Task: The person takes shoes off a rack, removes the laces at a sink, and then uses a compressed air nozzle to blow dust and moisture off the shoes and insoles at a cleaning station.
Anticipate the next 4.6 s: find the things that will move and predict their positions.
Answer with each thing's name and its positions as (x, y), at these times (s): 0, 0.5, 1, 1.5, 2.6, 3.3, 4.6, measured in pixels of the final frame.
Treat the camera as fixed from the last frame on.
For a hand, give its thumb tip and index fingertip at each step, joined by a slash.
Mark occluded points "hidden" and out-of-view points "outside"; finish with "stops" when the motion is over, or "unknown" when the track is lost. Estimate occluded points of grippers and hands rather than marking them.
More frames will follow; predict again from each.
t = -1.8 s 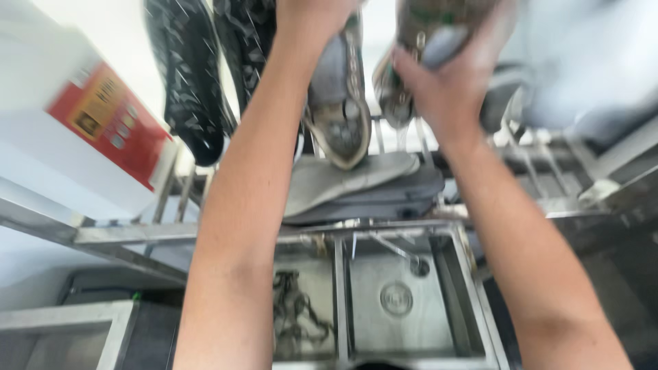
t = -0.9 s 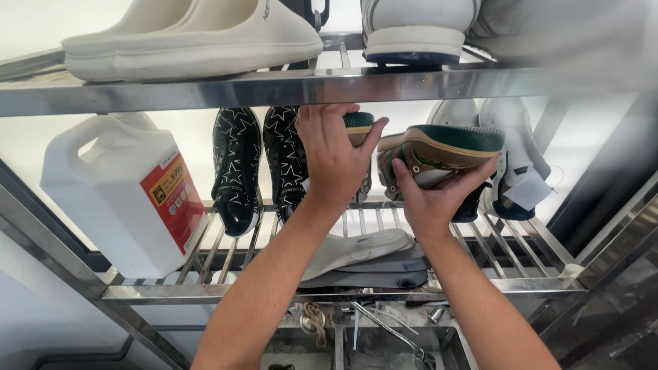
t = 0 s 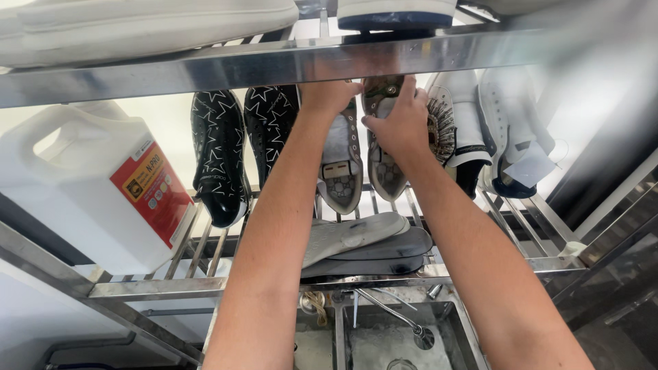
beige patterned sneaker with green sole: (340, 152) (341, 152) (300, 131) stops
beige patterned sneaker with green sole: (387, 139) (385, 137) (388, 90) stops
white sneaker with dark heel: (463, 128) (463, 128) (463, 128) (458, 80) (528, 11) (458, 100) (434, 91)
white sneaker with dark heel: (514, 132) (514, 132) (514, 132) (490, 71) (612, 16) (515, 69) (491, 97)
left hand: (362, 87)/(347, 66) (358, 86)/(345, 59) (444, 57)/(396, 52) (445, 72)/(380, 43) (501, 61)/(443, 10) (476, 63)/(425, 24) (465, 102)/(418, 63)
right hand: (365, 122)/(412, 73) (363, 116)/(400, 78) (453, 109)/(497, 55) (470, 86)/(500, 62) (549, 75)/(601, 55) (499, 91)/(524, 64) (475, 156)/(521, 104)

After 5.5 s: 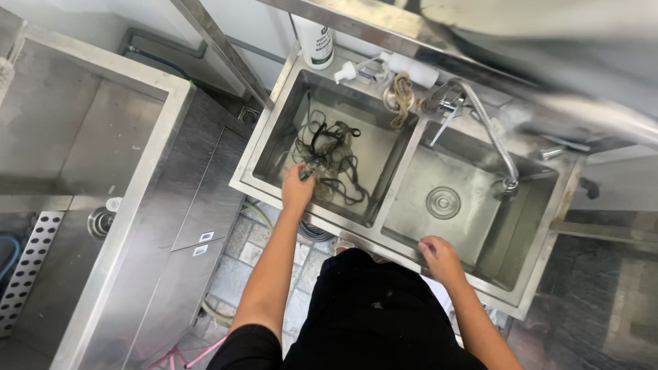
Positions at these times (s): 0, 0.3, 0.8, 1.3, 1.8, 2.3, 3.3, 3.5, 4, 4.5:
bundle of black and cream shoelaces: (329, 154) (332, 160) (329, 169) (360, 212) (396, 227) (378, 239) (469, 275) (502, 301) (515, 345) (572, 337)
left hand: (313, 176)/(302, 163) (328, 170)/(316, 138) (334, 214)/(334, 206) (350, 233)/(356, 219) (332, 165)/(335, 137) (366, 197)/(361, 190) (426, 240)/(464, 235) (462, 254)/(475, 245) (500, 304)/(521, 313) (557, 308)/(580, 326)
right hand: (421, 245)/(423, 242) (414, 253)/(417, 251) (409, 256)/(417, 247) (351, 224)/(355, 199) (399, 235)/(400, 220) (377, 261)/(390, 243) (468, 285)/(476, 260) (498, 310)/(505, 281) (502, 351)/(526, 341) (620, 362)/(582, 320)

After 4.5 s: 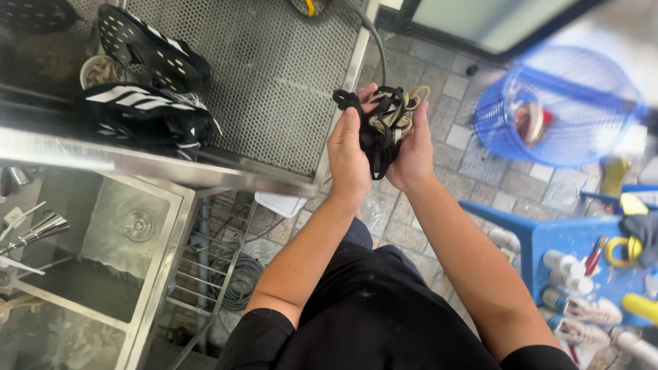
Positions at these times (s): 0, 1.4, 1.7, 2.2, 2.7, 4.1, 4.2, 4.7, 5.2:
bundle of black and cream shoelaces: (382, 123) (334, 140) (329, 144) (327, 165) (315, 174) (299, 178) stops
black running shoe with white stripes: (154, 49) (154, 49) (154, 49) (154, 49) (154, 49) (225, 114) (227, 112) (314, 34) (304, 45)
black running shoe with white stripes: (146, 113) (146, 113) (146, 113) (146, 113) (146, 113) (194, 154) (196, 150) (257, 106) (266, 107)
left hand: (350, 114)/(379, 109) (359, 142)/(319, 134) (351, 128)/(330, 121) (328, 146)/(332, 132) (323, 142)/(312, 131) (244, 120)/(211, 137) (245, 118)/(229, 135) (328, 104)/(281, 85) (266, 117)/(234, 114)
right hand: (427, 106)/(384, 98) (377, 154)/(352, 111) (369, 150)/(348, 113) (360, 111)/(330, 128) (346, 120)/(331, 135) (355, 124)/(347, 106) (336, 120)/(328, 101) (332, 72)/(335, 63) (334, 79)/(335, 55)

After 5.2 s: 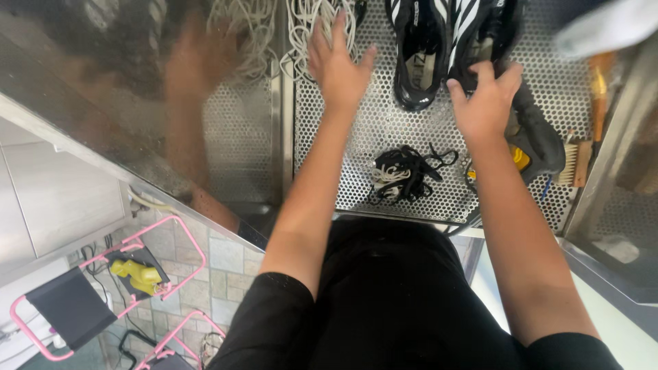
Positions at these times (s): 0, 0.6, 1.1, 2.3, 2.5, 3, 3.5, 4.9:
bundle of black and cream shoelaces: (404, 173) (395, 174) (395, 179) (401, 161) (404, 163) (408, 162) (411, 146) (390, 157)
bundle of white shoelaces: (319, 31) (306, 67) (303, 75) (321, 51) (320, 57) stops
single black shoelace: hidden (306, 41) (301, 62) (339, 52) (330, 62) (329, 98) (364, 131) (316, 58)
black running shoe with white stripes: (483, 39) (476, 52) stops
left hand: (368, 51)/(349, 17) (291, 79)/(287, 58) (282, 87)/(279, 59) (339, 78)/(328, 58) (327, 71)/(321, 63) (307, 93)/(325, 89) (338, 130)/(367, 121) (319, 66)/(313, 36)
right hand: (451, 87)/(475, 70) (400, 188)/(414, 148) (414, 187)/(411, 162) (412, 178)/(412, 159) (418, 186)/(419, 159) (439, 160)/(435, 153) (447, 144)/(435, 139) (401, 191)/(413, 136)

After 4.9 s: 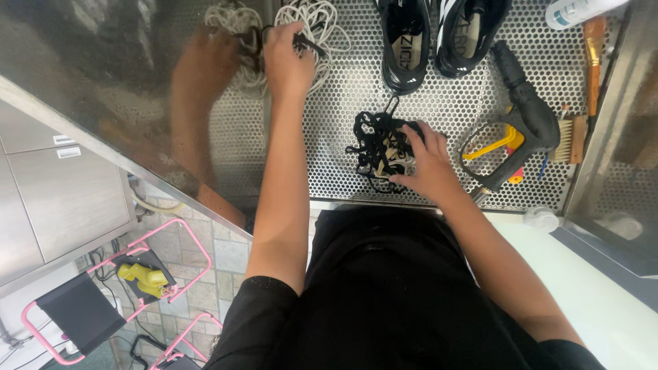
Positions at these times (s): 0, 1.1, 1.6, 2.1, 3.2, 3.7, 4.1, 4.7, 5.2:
bundle of black and cream shoelaces: (386, 147) (420, 147) (338, 124) (306, 116) (330, 46) (330, 45) (327, 21) outside outside
black running shoe with white stripes: (470, 34) (470, 34) (470, 34) (470, 34) (470, 34) (470, 34) (470, 34) (487, 26) (443, 111)
black spray gun with yellow trigger: (529, 115) (529, 115) (529, 115) (529, 115) (551, 115) (565, 110) (575, 99) (585, 127) (625, 156)
left hand: (307, 52)/(300, 20) (402, 180)/(403, 109) (327, 146)/(318, 123) (364, 142)/(336, 93) (301, 67)/(286, 35) (336, 84)/(308, 40) (301, 55)/(298, 8) (491, 57)/(484, 34) (405, 179)/(403, 171)
right hand: (393, 182)/(405, 125) (445, 147)/(447, 144) (394, 170)/(396, 141) (431, 165)/(435, 152) (501, 168)/(543, 152) (505, 168)/(550, 149) (504, 164)/(549, 143) (510, 170)/(547, 158) (519, 183)/(533, 160)

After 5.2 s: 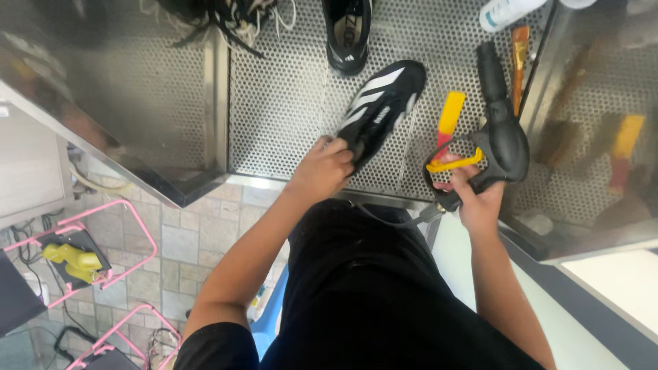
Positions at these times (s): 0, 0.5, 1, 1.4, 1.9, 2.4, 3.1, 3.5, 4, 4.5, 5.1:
black running shoe with white stripes: (380, 111) (311, 115) (311, 115) (393, 68) (378, 25) (371, 19) (362, 16) (369, 32) (361, 61) (350, 69) (348, 117)
black running shoe with white stripes: (347, 31) (262, 18) (233, 6) (315, 22) stops
black spray gun with yellow trigger: (502, 142) (508, 113) (539, 194) (512, 215) (577, 222) (573, 220) (526, 212) (499, 185) (463, 157) (450, 139) (438, 153)
left hand: (349, 179)/(347, 171) (292, 54)/(275, 18) (277, 93)/(264, 75) (388, 112)/(384, 108) (379, 61)/(376, 49) (375, 58)/(371, 51) (390, 52)/(373, 17) (375, 38)/(364, 9) (326, 29)/(331, 23) (382, 99)/(396, 56) (416, 164)/(429, 106)
right hand: (455, 175)/(467, 152) (493, 159)/(475, 154) (515, 218)/(502, 207) (516, 239)/(489, 227) (571, 246)/(535, 241) (575, 247)/(527, 244) (509, 234)/(492, 224) (485, 205)/(473, 209) (436, 168)/(459, 194) (426, 155)/(455, 179) (432, 181)/(462, 191)

